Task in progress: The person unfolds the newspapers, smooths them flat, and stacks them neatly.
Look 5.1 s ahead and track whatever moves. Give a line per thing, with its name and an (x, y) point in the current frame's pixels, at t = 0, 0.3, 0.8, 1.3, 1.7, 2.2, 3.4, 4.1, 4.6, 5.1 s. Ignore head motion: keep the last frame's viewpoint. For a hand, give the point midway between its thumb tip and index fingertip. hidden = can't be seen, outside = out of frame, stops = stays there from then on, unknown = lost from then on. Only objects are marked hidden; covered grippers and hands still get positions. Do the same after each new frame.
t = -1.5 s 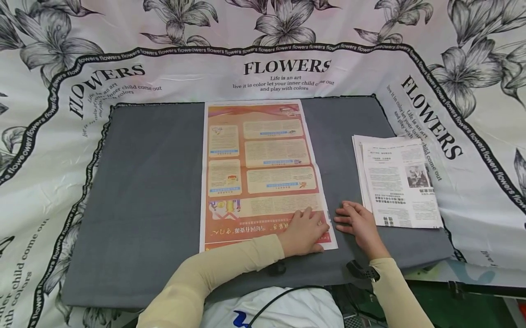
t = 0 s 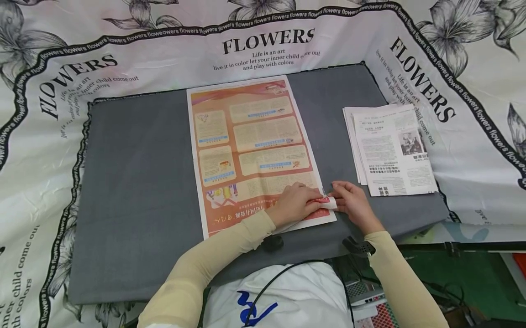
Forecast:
newspaper with orange cover page: (251, 148) (252, 149) (254, 152) (253, 156) (256, 158) (212, 161) (210, 157) (219, 161) (224, 161) (227, 161)
left hand: (327, 201) (329, 197) (323, 194) (309, 182) (255, 165) (95, 190) (66, 238) (93, 251) (99, 248) unknown
right hand: (336, 183) (334, 186) (329, 180) (322, 177) (320, 178) (318, 181) (335, 177) (348, 170) (352, 173) (354, 170)

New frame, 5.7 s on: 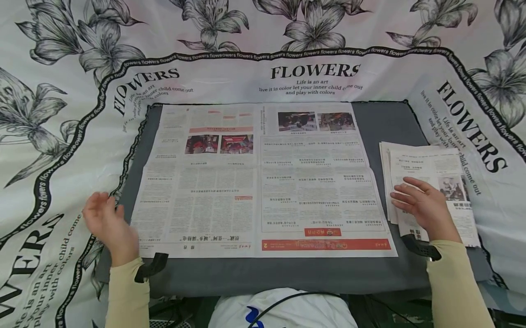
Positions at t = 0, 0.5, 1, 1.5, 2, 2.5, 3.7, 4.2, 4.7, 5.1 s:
white newspaper with red masthead: (431, 192) (431, 192) (431, 192) (431, 192) (431, 192) (431, 192) (427, 195) (430, 195) (427, 185) (408, 159)
left hand: (115, 194) (217, 163) (267, 171) (260, 174) (214, 171) unknown
right hand: (400, 179) (353, 165) (282, 174) (277, 176) (321, 174) (345, 173) (453, 191) (468, 211) (463, 192) (437, 158)

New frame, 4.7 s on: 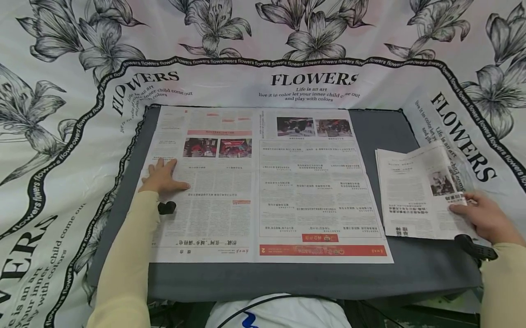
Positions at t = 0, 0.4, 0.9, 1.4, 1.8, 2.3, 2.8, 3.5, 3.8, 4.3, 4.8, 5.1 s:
white newspaper with red masthead: (422, 191) (406, 166) (340, 149) (278, 166) (258, 178) stops
right hand: (456, 199) (432, 165) (366, 150) (304, 164) (284, 178) (285, 179) (310, 182) (287, 178) (254, 199) (243, 210) (242, 208) (243, 202)

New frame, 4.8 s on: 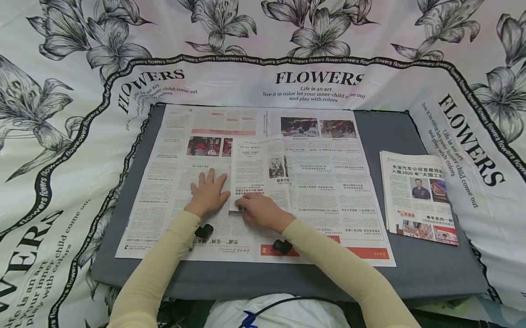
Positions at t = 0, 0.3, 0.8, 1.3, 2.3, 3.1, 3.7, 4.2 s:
white newspaper with red masthead: (260, 175) (260, 174) (260, 174) (262, 175) (291, 174) stops
right hand: (244, 207) (245, 202) (252, 192) (278, 174) (347, 189) (355, 202) (371, 203) (371, 203)

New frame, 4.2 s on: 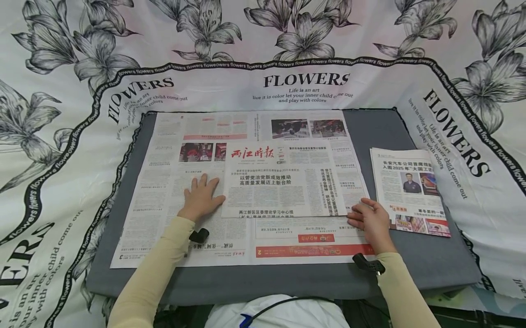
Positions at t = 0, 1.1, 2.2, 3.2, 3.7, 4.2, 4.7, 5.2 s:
white newspaper with red masthead: (284, 179) (280, 180) (273, 191) (270, 192) (268, 183) (269, 175) stops
left hand: (227, 186) (303, 200) (278, 212) (294, 214) (280, 198) (272, 191) stops
right hand: (363, 200) (361, 199) (318, 173) (309, 182) (307, 184) (307, 188) (304, 192) (313, 184)

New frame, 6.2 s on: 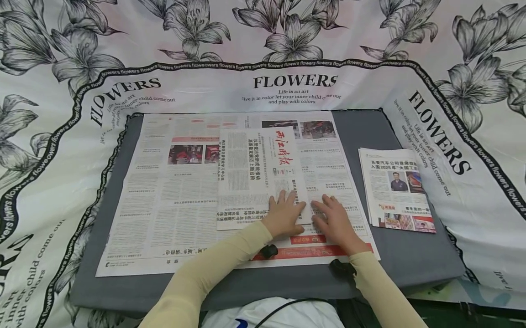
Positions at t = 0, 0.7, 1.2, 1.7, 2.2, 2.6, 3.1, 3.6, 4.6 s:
left hand: (309, 215) (308, 213) (307, 213) (308, 211) (305, 208) (306, 212) (313, 214) (313, 214) (306, 202)

